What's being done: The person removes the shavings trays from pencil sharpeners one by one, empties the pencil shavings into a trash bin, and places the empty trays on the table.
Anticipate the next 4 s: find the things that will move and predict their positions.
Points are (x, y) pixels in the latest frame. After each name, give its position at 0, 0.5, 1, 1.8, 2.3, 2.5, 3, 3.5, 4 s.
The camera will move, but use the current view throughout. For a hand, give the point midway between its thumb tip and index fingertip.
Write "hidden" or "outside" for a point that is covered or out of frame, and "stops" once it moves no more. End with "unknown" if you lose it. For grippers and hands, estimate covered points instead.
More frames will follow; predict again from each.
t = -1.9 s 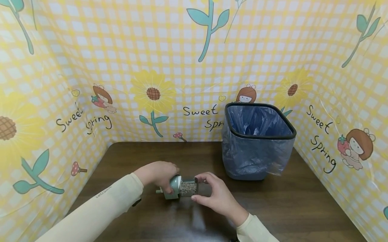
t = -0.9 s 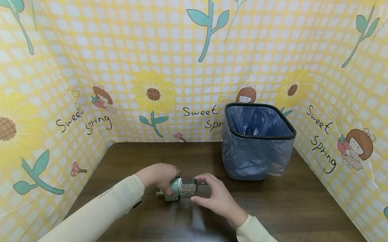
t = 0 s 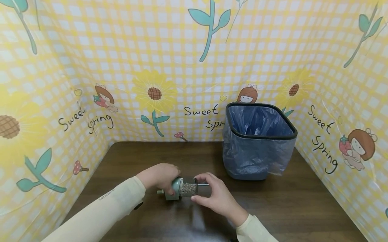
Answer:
clear gray shavings tray: (190, 188) (190, 187) (191, 186) (193, 183) (195, 181) (197, 181) (198, 178) (199, 176) (201, 175)
right hand: (186, 187) (187, 187) (190, 184) (193, 182) (194, 181) (195, 180) (197, 178) (198, 175) (200, 174)

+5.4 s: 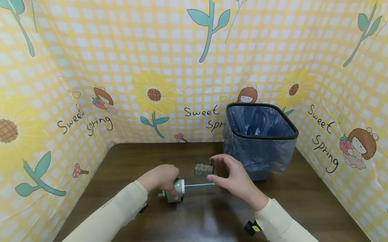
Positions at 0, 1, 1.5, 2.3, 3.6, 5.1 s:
clear gray shavings tray: (204, 168) (205, 162) (204, 157) (204, 152) (209, 139) (217, 129)
right hand: (203, 167) (204, 162) (203, 157) (204, 151) (209, 140) (216, 129)

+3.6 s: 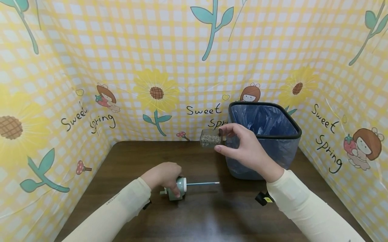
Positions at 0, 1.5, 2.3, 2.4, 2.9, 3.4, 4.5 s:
clear gray shavings tray: (211, 138) (219, 127) (226, 123) (227, 123) (230, 120) (234, 118) (244, 113)
right hand: (211, 139) (218, 128) (225, 123) (226, 122) (229, 120) (233, 118) (243, 115)

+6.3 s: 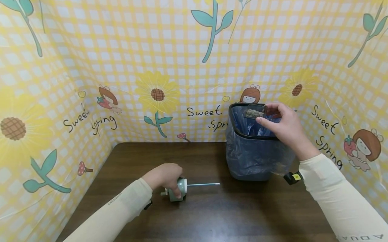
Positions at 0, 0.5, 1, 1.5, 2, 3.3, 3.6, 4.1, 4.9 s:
clear gray shavings tray: (256, 112) (258, 110) (260, 111) (261, 111) (263, 111) (264, 115) (263, 117) stops
right hand: (254, 112) (257, 112) (259, 111) (259, 111) (260, 113) (259, 118) stops

